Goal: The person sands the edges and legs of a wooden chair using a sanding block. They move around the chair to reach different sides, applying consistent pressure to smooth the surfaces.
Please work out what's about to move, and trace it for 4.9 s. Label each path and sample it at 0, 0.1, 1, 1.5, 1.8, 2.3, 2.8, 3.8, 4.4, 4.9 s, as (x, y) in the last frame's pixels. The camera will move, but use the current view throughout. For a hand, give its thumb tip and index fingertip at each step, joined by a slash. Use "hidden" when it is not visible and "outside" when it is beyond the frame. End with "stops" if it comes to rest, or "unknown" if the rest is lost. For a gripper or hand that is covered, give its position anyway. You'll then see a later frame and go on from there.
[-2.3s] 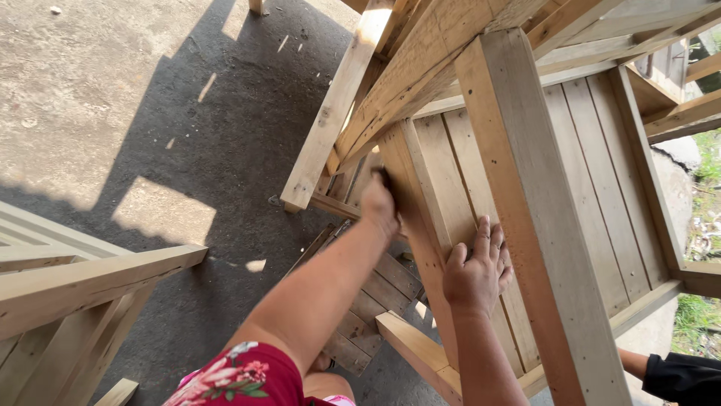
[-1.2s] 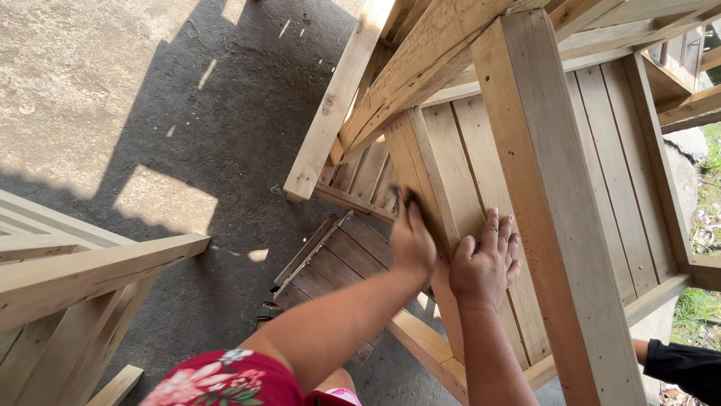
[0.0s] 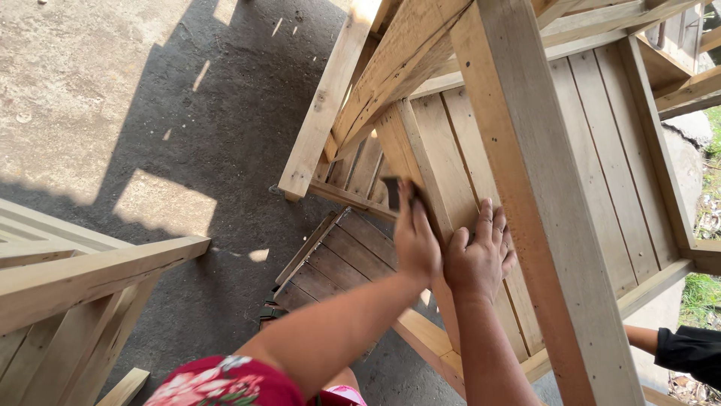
black sandpaper piece: (400, 194) (414, 214) (412, 197) (403, 150) (428, 208) (463, 268) (449, 264) (445, 256) (424, 162) (423, 165)
left hand: (414, 203)/(404, 178) (426, 215)/(419, 189) (425, 210)/(423, 180) (427, 189)/(431, 159) (433, 240)/(447, 224) (451, 320)/(470, 306) (475, 299)/(469, 258) (461, 279)/(456, 246) (443, 188)/(438, 157) (443, 191)/(438, 161)
right hand: (465, 230)/(490, 202) (464, 230)/(489, 202) (464, 228)/(490, 199) (460, 231)/(486, 201) (470, 227)/(481, 213) (503, 284)/(492, 271) (495, 301)/(477, 274) (499, 289)/(487, 264) stops

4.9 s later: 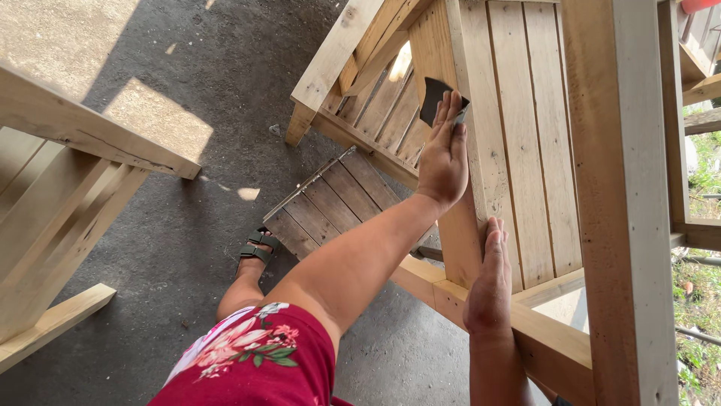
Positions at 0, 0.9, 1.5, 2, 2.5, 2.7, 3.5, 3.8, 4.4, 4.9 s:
black sandpaper piece: (442, 104) (420, 110) (407, 147) (401, 173) (409, 192) (398, 152) (439, 188) (411, 46) (409, 86) (431, 94)
left hand: (458, 133)/(458, 102) (432, 139)/(432, 111) (415, 159)/(418, 139) (404, 184)/(409, 171) (413, 200)/(414, 179) (404, 158)/(413, 150) (444, 212)/(459, 181) (417, 87)/(429, 66) (419, 138)/(406, 139) (432, 123)/(437, 117)
right hand: (500, 236)/(490, 219) (483, 238)/(476, 218) (448, 238)/(458, 219) (439, 238)/(453, 222) (440, 239)/(450, 226) (441, 240)/(453, 225) (452, 239)/(453, 220) (432, 249)/(455, 232) (419, 242)/(439, 235) (382, 237)/(393, 245)

